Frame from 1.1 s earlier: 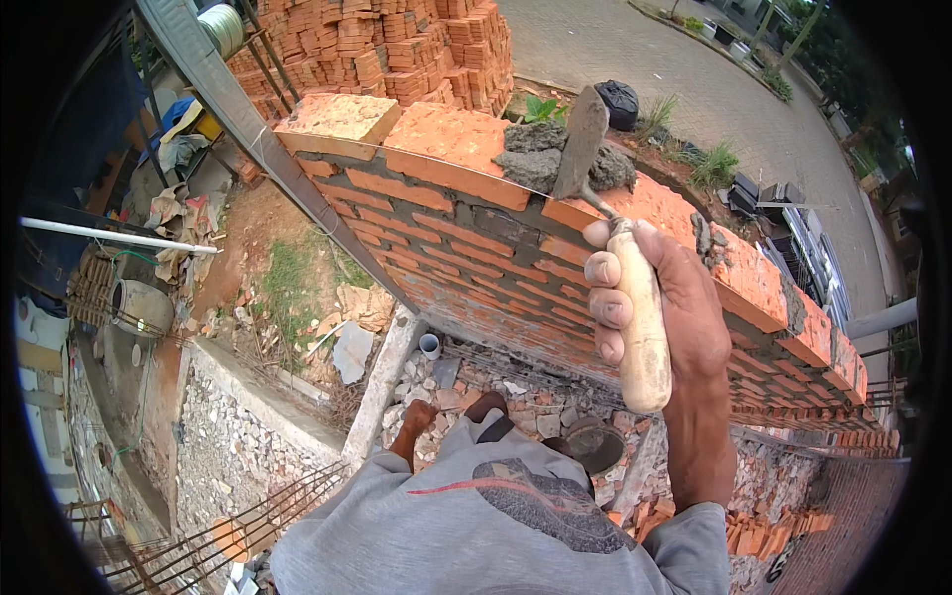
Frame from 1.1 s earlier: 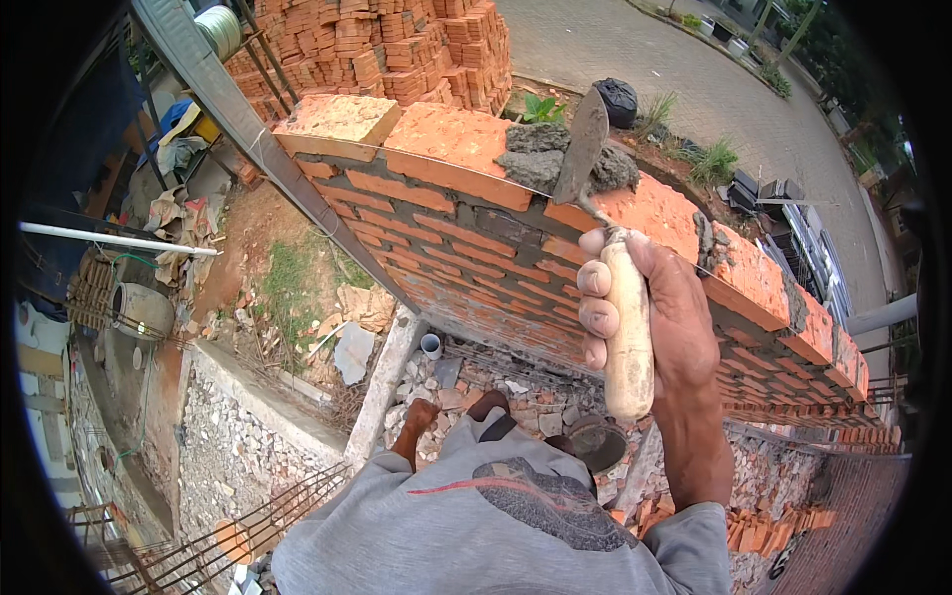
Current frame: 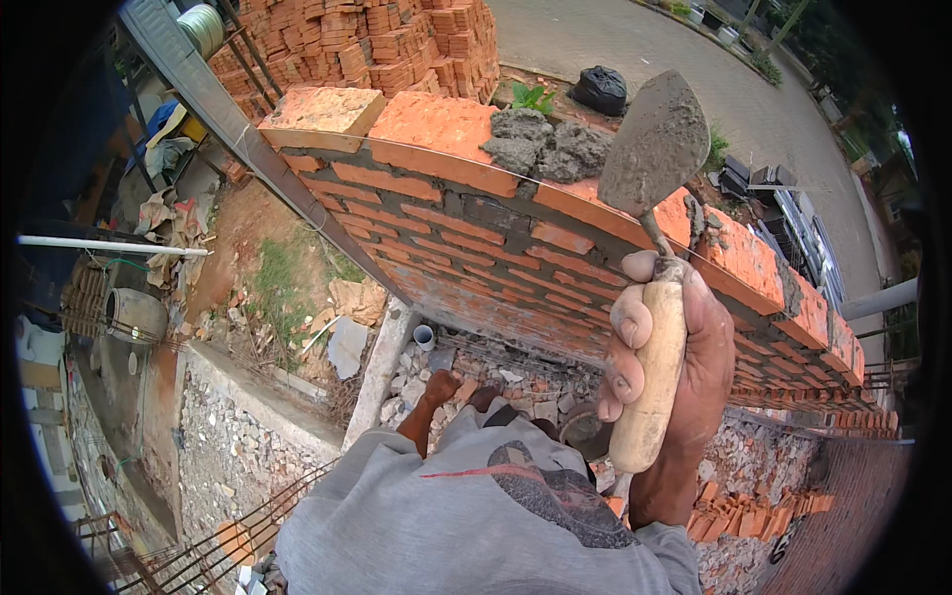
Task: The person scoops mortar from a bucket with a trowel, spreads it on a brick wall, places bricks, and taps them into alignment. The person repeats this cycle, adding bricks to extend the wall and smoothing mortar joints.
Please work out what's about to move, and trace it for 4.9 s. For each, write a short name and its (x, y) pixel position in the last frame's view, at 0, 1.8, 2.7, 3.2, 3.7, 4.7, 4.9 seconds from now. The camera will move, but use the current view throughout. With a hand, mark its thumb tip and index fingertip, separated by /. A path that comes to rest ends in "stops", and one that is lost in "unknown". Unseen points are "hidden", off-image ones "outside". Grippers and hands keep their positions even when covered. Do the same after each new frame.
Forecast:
wooden-handled trowel: (653, 229) (493, 181) (385, 181) (446, 188) (404, 181) (372, 167) (445, 203)
left hand: (460, 386)/(454, 387) (431, 402)/(421, 409) (394, 365)/(390, 379) (394, 372)/(386, 382) (388, 368)/(384, 383) (387, 358)/(381, 373) (383, 361)/(379, 372)
right hand: (679, 261)/(615, 254) (525, 206)/(467, 207) (433, 196)/(370, 203) (485, 212)/(422, 208) (448, 199)/(390, 203) (412, 184)/(364, 194) (489, 236)/(429, 234)

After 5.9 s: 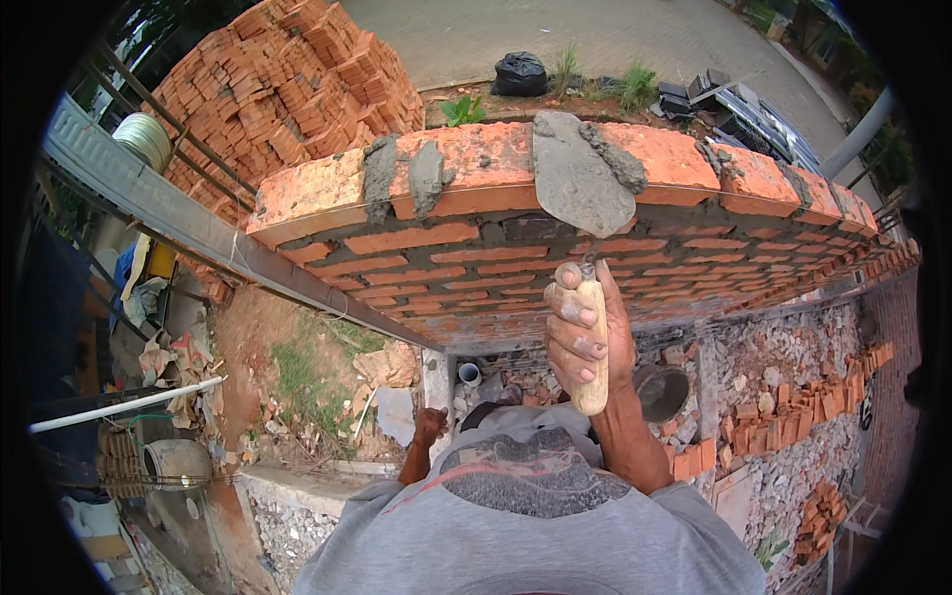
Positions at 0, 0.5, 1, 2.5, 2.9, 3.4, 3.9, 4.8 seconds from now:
wooden-handled trowel: (591, 248) (730, 304) (395, 305) (751, 233) (751, 230) (783, 230) (774, 226) (424, 340)
left hand: (443, 409)/(446, 418) (446, 407)/(440, 414) (452, 381)/(447, 394) (446, 401)/(446, 410) (452, 390)/(453, 403) (475, 402)/(474, 412) (500, 424)/(502, 434) (497, 443)/(499, 454)
right hand: (606, 261)/(578, 274) (737, 312)/(707, 316) (433, 301)/(396, 351) (743, 256)/(745, 257) (743, 254)/(749, 263) (792, 239)/(763, 254) (787, 235)/(768, 253) (460, 353)/(467, 332)

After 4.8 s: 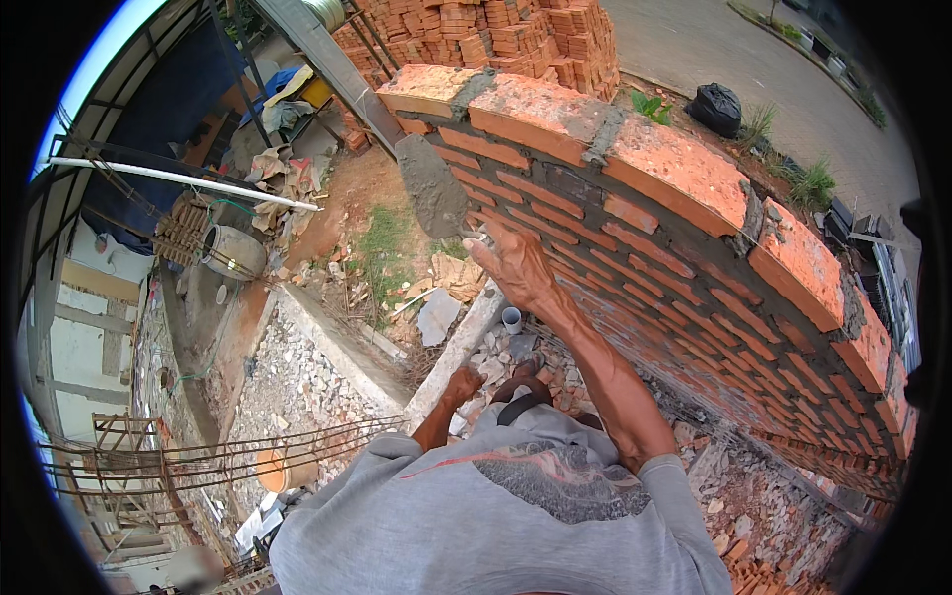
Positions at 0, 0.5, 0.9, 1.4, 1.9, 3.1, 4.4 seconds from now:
wooden-handled trowel: (458, 228) (484, 193) (596, 250) (732, 335) (800, 391) (782, 468) (757, 393)
left hand: (484, 377)/(479, 387) (468, 394)/(460, 409) (479, 371)/(471, 378) (481, 379)/(479, 386) (491, 374)/(487, 381) (487, 376)/(486, 383) (500, 367)/(497, 375)
right hand: (477, 252)/(495, 244) (504, 208)/(512, 198) (617, 266)/(627, 258) (752, 351)/(758, 347) (816, 402)/(822, 399) (775, 490)/(776, 490) (750, 419)/(741, 416)

